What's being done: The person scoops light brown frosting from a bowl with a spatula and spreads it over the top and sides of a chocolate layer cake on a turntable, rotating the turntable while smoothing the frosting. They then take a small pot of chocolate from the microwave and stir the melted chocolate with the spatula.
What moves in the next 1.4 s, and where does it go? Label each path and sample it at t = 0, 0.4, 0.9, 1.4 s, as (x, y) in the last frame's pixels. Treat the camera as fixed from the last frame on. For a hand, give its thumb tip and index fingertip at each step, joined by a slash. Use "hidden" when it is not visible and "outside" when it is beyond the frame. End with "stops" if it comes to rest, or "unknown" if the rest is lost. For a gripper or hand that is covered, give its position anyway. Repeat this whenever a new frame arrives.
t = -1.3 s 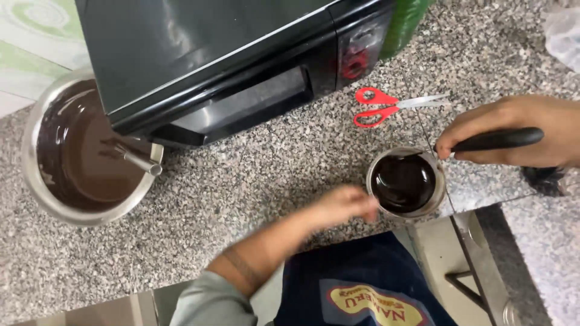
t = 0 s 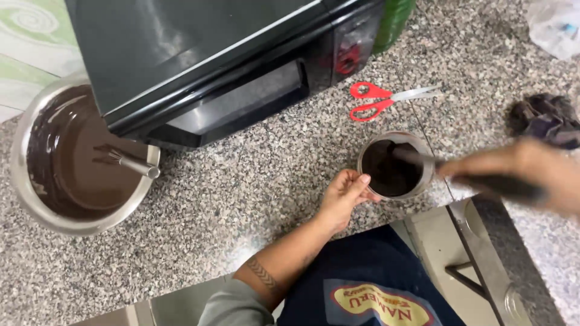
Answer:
black-handled metal spatula: (467, 174) (467, 194) (505, 166) (505, 158)
small clear pot of melted chocolate: (395, 166) (399, 160) (409, 159) (403, 157)
left hand: (365, 178)/(363, 181) (368, 169)/(367, 173) (379, 170)/(380, 174) (374, 194)/(375, 196)
right hand: (468, 193)/(444, 178) (476, 220)/(448, 197) (515, 154)/(508, 161) (524, 271)/(512, 244)

